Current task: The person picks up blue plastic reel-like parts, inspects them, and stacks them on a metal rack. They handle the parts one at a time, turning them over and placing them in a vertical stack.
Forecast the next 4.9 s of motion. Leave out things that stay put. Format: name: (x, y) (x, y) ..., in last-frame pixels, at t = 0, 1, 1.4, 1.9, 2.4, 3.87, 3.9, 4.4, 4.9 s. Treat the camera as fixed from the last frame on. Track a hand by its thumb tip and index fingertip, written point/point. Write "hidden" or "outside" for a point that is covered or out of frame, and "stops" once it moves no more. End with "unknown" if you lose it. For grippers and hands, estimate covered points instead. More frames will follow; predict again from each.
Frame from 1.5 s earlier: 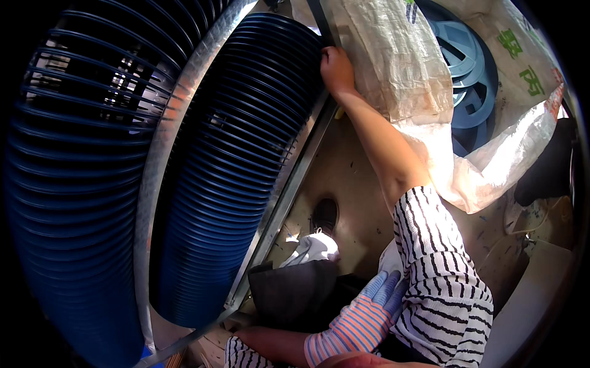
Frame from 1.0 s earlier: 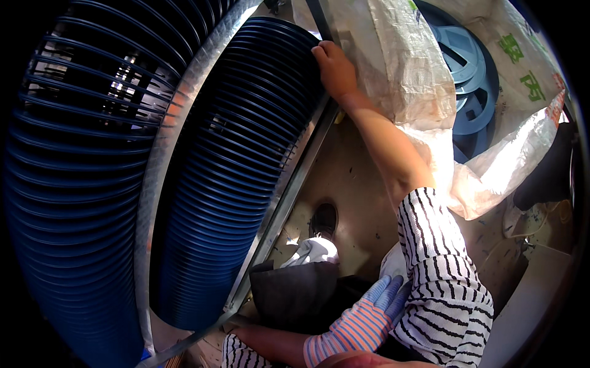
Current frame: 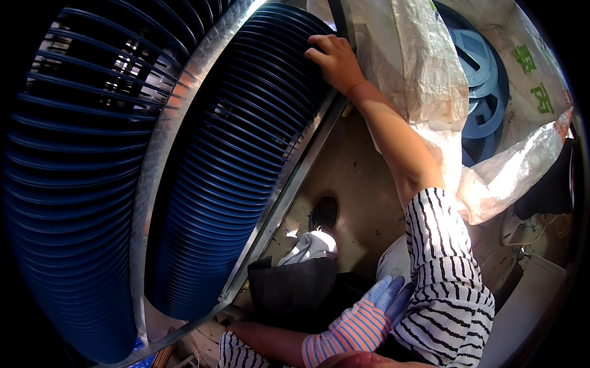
left hand: (392, 319)/(407, 290) (392, 340)/(407, 314) (394, 346)/(409, 320) (399, 356)/(407, 329) (403, 350)/(409, 326) (409, 349)/(407, 337) (409, 349)/(405, 338) (407, 347)/(406, 323) (407, 349)/(410, 319)
right hand: (317, 57)/(309, 52) (293, 84)/(293, 80) (285, 93)/(279, 93) (280, 112)/(281, 109) (278, 120)/(266, 123) (261, 153)/(252, 155) (259, 154)/(253, 156) (253, 166)/(247, 170) (247, 178)/(239, 183)

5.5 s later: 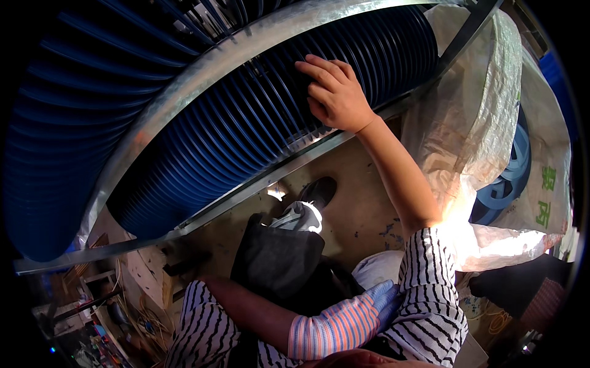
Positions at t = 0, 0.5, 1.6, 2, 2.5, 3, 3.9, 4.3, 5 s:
left hand: (376, 321)/(379, 307) (364, 326)/(361, 317) (358, 308)/(353, 301) (359, 310)/(351, 306) (326, 294)/(327, 279) (324, 268)/(317, 259) (347, 266)/(340, 256) stops
right hand: (315, 97)/(317, 93) (306, 106)/(305, 99) (282, 116)/(280, 118) (275, 125)/(278, 120) (282, 113)/(271, 111) (282, 116)/(281, 113) (277, 127)/(268, 128) (269, 132)/(269, 130) (255, 141)/(254, 139)

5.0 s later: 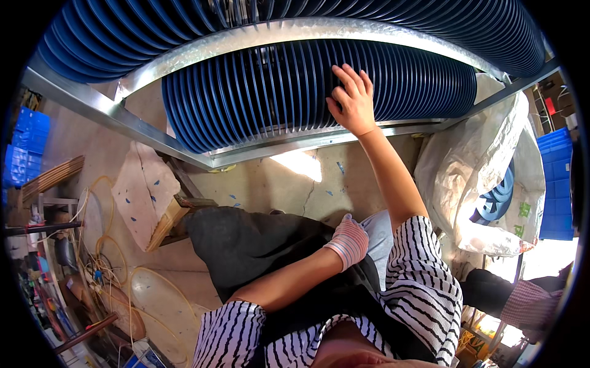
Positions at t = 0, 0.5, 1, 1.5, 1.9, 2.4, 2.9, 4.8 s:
left hand: (362, 246)/(355, 237) (365, 247)/(358, 239) (364, 247)/(358, 240) (364, 247)/(360, 242) (364, 248)/(360, 243) (365, 248)/(361, 241) (365, 248)/(364, 238) (386, 206)/(396, 210)
right hand: (333, 99)/(337, 96) (323, 102)/(324, 97) (313, 103)/(312, 100) (300, 103)/(294, 102) (289, 106)/(293, 103) (281, 107)/(281, 106) (271, 107)/(265, 106) (235, 108)/(232, 103)

